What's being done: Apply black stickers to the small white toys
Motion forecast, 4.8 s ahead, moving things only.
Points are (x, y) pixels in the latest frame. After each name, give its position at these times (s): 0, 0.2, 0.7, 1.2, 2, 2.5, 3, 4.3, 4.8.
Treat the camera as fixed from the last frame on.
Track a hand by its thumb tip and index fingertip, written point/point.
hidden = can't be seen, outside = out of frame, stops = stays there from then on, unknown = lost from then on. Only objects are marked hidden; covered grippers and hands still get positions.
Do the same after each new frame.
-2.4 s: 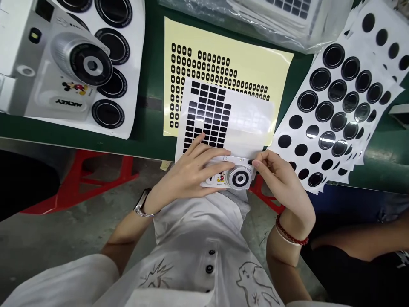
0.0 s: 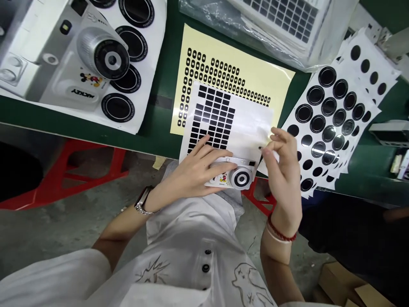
black ring sticker: hidden hidden hidden hidden (315, 123) (315, 121) (322, 125) (246, 177) (243, 177)
small black oval sticker: (260, 148) (242, 161) (241, 162) (242, 162) stops
right hand: (264, 146)/(262, 153) (246, 161)/(245, 168) (243, 159)/(245, 167) (245, 157)/(246, 160) (306, 125)/(322, 124) (305, 125)/(326, 119) (315, 129)/(332, 120) (239, 185)/(254, 173) (238, 184)/(250, 174)

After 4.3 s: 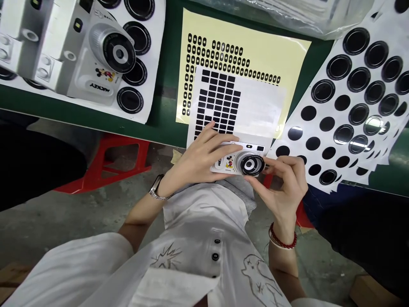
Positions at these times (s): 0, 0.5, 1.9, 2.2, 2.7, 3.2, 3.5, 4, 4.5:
right hand: (245, 173)/(260, 160) (245, 172)/(256, 161) (243, 171)/(252, 152) (246, 165)/(251, 154) (254, 168)/(254, 150) (241, 164)/(249, 145) (243, 162)/(250, 143) (255, 153)/(250, 153) (250, 170)/(250, 152)

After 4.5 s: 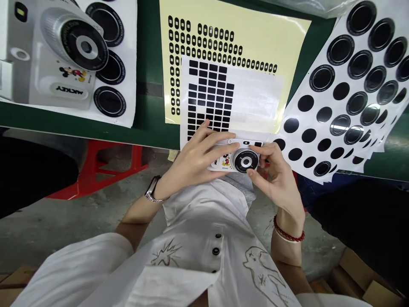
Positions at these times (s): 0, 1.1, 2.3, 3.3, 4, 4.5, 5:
white Mickey toy camera: (234, 156) (234, 156) (232, 146) (235, 141) hidden hidden hidden
white Mickey toy camera: hidden hidden outside outside outside outside (342, 117)
black ring sticker: (246, 160) (247, 161) hidden (246, 139) hidden hidden hidden
small black rectangular sticker: (258, 144) (258, 142) hidden (266, 135) hidden hidden hidden
small black oval sticker: (246, 142) (247, 142) hidden (252, 133) hidden hidden hidden
right hand: (248, 169)/(248, 151) (247, 169)/(248, 149) (229, 175)/(232, 152) (299, 161)/(299, 164) outside outside outside/(391, 118)

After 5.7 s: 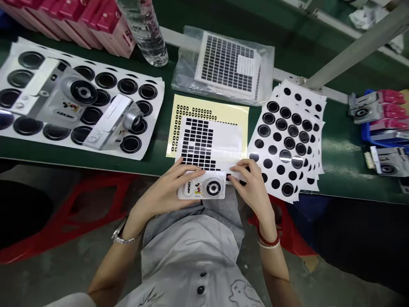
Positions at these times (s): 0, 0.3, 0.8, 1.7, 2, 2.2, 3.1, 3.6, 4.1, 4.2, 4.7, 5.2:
white Mickey toy camera: (202, 186) (201, 188) (203, 187) (203, 187) (211, 185) (213, 184) (213, 185) (213, 186) (214, 183) (213, 184) (212, 186) (203, 192)
small black rectangular sticker: hidden hidden hidden hidden (241, 174) (234, 175) (231, 173) (230, 173) (233, 173) (233, 173) (231, 174) (224, 181)
left hand: (199, 195)/(207, 171) (198, 196)/(205, 173) (199, 194)/(207, 173) (199, 195)/(207, 173) (209, 194)/(216, 173) (211, 193)/(219, 173) (208, 189)/(218, 172) (208, 189)/(218, 173) (209, 189)/(218, 172) (209, 189)/(218, 172) (206, 191)/(217, 173) (198, 196)/(211, 178)
right hand: (231, 174)/(230, 169) (229, 174)/(228, 171) (231, 174)/(230, 177) (229, 176)/(229, 179) (241, 175)/(240, 181) (236, 174)/(237, 180) (233, 171)/(234, 178) (232, 172)/(236, 176) (234, 167)/(235, 168) (230, 170)/(235, 170) (238, 125)/(234, 127) (235, 126)/(234, 126)

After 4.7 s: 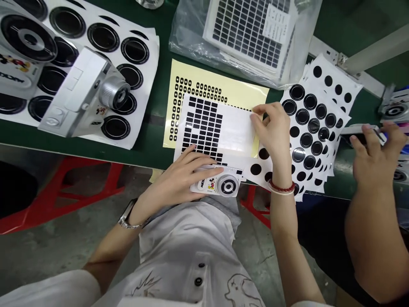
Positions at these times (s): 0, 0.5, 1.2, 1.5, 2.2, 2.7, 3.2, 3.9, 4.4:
white Mickey toy camera: (216, 182) (206, 189) (206, 185) (213, 182) (215, 180) stops
small black rectangular sticker: (239, 172) (230, 180) (230, 173) (236, 170) hidden hidden hidden (236, 168) (237, 168)
small black oval sticker: hidden (246, 112) (257, 118) (255, 119) (231, 167) stops
left hand: (208, 188)/(223, 171) (199, 193)/(216, 176) (201, 190)/(213, 174) (210, 189)/(220, 170) stops
right hand: (256, 115)/(249, 117) (249, 114)/(249, 115) (262, 117)/(265, 117) (263, 127)/(260, 125) (234, 167)/(234, 173) (230, 164)/(233, 170) (229, 164)/(239, 173) (287, 135)/(284, 136) (296, 157)/(301, 151)

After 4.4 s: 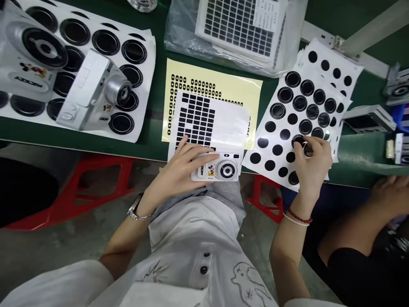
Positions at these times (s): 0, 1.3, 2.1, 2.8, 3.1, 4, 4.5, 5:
black ring sticker: (308, 148) (300, 143) (245, 168) (228, 170) stops
right hand: (296, 143)/(301, 138) (292, 145)/(308, 140) (244, 175)/(251, 156) (224, 178)/(231, 160) (224, 177)/(231, 161) (232, 159)/(232, 157) (221, 178)/(227, 155) (219, 169)/(226, 155)

